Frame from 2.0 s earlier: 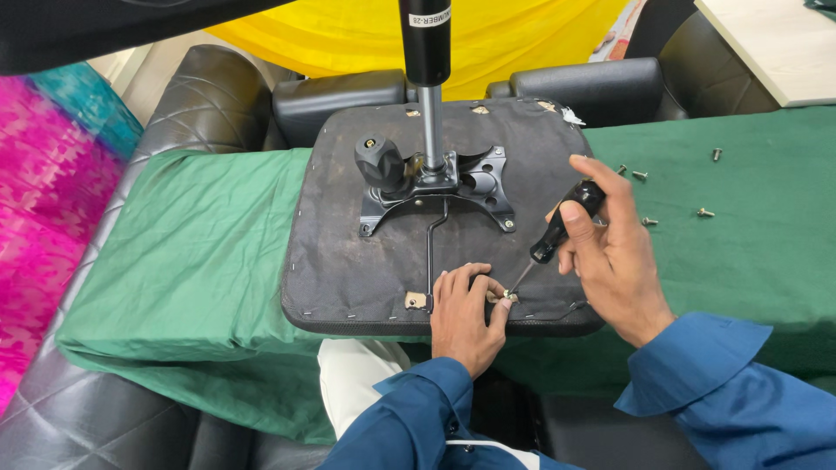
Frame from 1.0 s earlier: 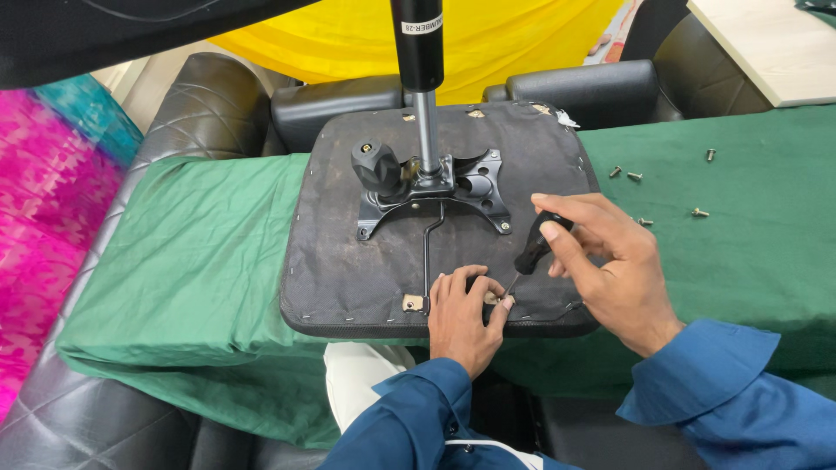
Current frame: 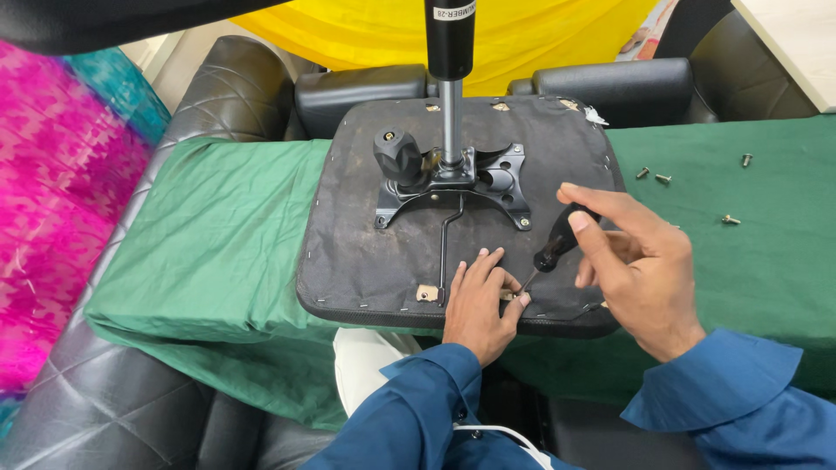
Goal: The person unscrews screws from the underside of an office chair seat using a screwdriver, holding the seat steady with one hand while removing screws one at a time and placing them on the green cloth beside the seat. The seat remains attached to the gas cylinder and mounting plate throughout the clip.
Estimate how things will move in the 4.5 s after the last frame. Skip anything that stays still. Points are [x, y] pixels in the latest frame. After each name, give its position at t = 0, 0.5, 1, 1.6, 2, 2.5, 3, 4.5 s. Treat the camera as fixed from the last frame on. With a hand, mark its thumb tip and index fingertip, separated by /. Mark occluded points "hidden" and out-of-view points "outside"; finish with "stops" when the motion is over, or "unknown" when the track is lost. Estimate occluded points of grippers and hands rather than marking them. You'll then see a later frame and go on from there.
right hand: [575, 227]/[566, 195] [564, 230]/[559, 186] [575, 225]/[566, 178] [573, 221]/[564, 192] [574, 223]/[563, 186] [572, 219]/[560, 179] [570, 212]/[553, 176] [557, 221]/[555, 191]

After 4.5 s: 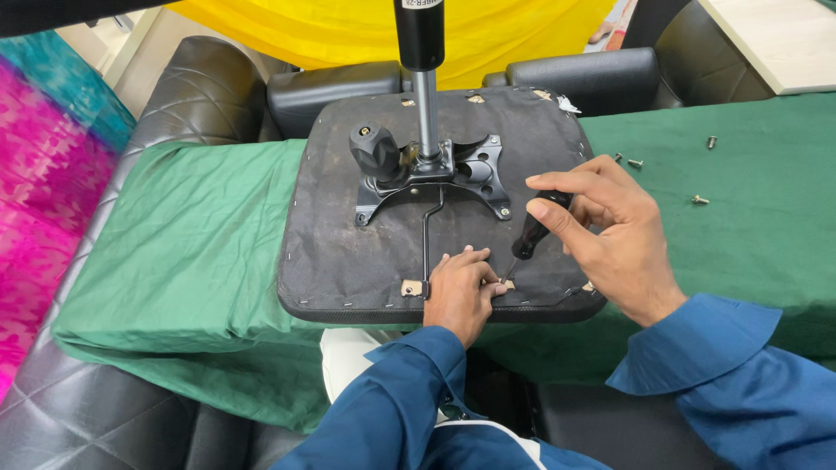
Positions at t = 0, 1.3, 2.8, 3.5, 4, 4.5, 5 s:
black-handled screwdriver: [530, 235] [528, 231] [541, 233] [558, 223] [739, 203] [638, 196] [622, 203]
left hand: [502, 286]/[494, 284] [514, 292]/[504, 280] [513, 288]/[503, 280] [513, 290]/[502, 269] [512, 287]/[500, 262] [515, 287]/[498, 284] [515, 294]/[497, 287]
right hand: [537, 209]/[533, 180] [552, 205]/[525, 174] [554, 212]/[548, 177] [567, 204]/[584, 160] [753, 135]/[758, 148] [628, 209]/[629, 189] [623, 216]/[615, 195]

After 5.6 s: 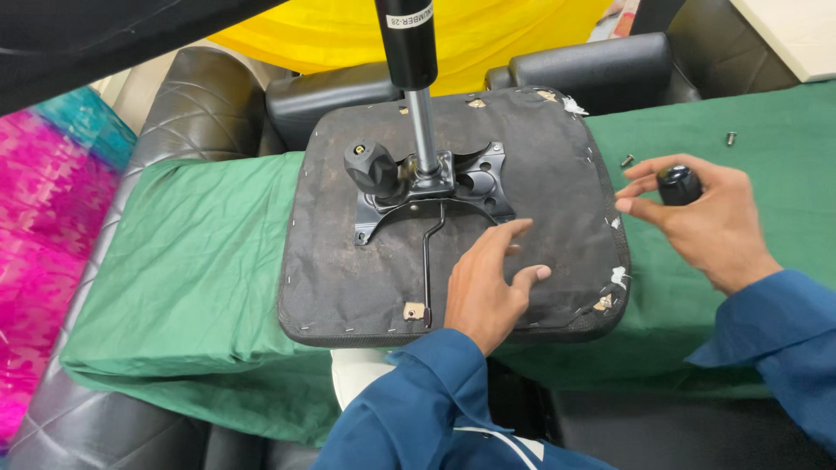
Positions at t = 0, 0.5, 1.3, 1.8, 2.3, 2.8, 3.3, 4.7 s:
black-handled screwdriver: [678, 191] [624, 252] [548, 199] [437, 214] [415, 253] [394, 270] [387, 268] [389, 279]
small silver screw: [618, 205] [554, 236] [347, 245] [400, 306] [402, 305] stops
left hand: [545, 272]/[525, 222] [571, 247]/[553, 200] [358, 251]/[351, 233] [406, 309]/[401, 292] [409, 308]/[396, 285] [411, 310]/[401, 297] [414, 313]/[403, 304] [418, 316]/[402, 302]
right hand: [622, 208]/[631, 182] [570, 234]/[568, 205] [524, 140]/[530, 145] [434, 179]/[442, 142] [399, 234]/[404, 204] [393, 256]/[363, 208] [388, 260]/[357, 222] [388, 275]/[355, 236]

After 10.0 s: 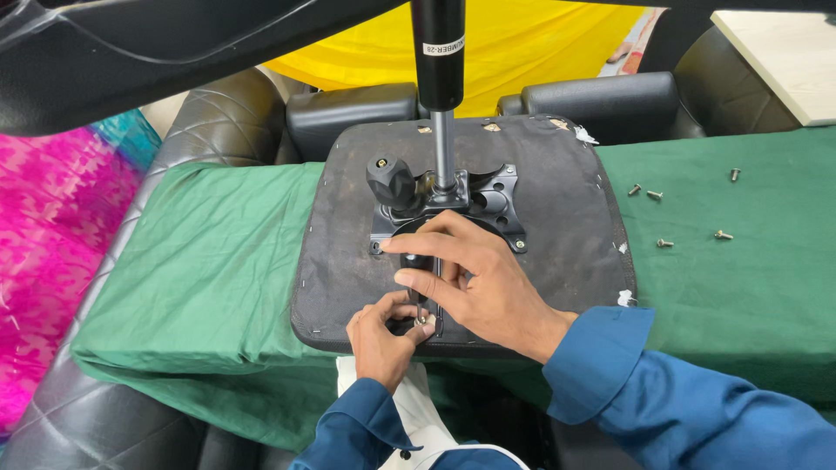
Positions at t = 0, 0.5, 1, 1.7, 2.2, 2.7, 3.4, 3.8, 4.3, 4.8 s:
right hand: [409, 281]/[388, 246] [416, 279]/[395, 248] [413, 283]/[392, 251] [411, 278]/[385, 247] [408, 281]/[388, 257] [413, 281]/[397, 253] [428, 275]/[401, 236] [425, 277]/[396, 241] [427, 280]/[402, 236] [429, 272]/[402, 228]

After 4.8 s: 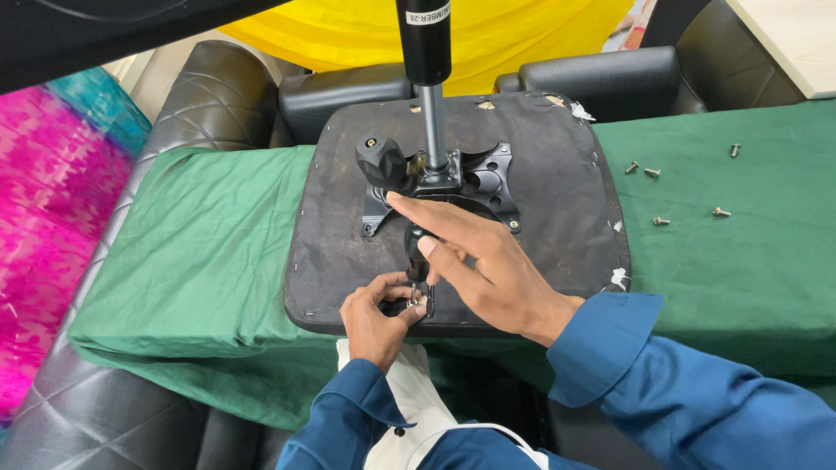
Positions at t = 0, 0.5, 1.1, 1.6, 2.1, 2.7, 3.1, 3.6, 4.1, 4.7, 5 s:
right hand: [422, 250]/[395, 206] [418, 256]/[392, 220] [405, 258]/[384, 232] [415, 257]/[392, 222] [417, 245]/[394, 211] [407, 248]/[393, 219] [414, 255]/[390, 221] [433, 237]/[407, 203] [445, 231]/[417, 189] [437, 229]/[414, 188] [412, 256]/[394, 229]

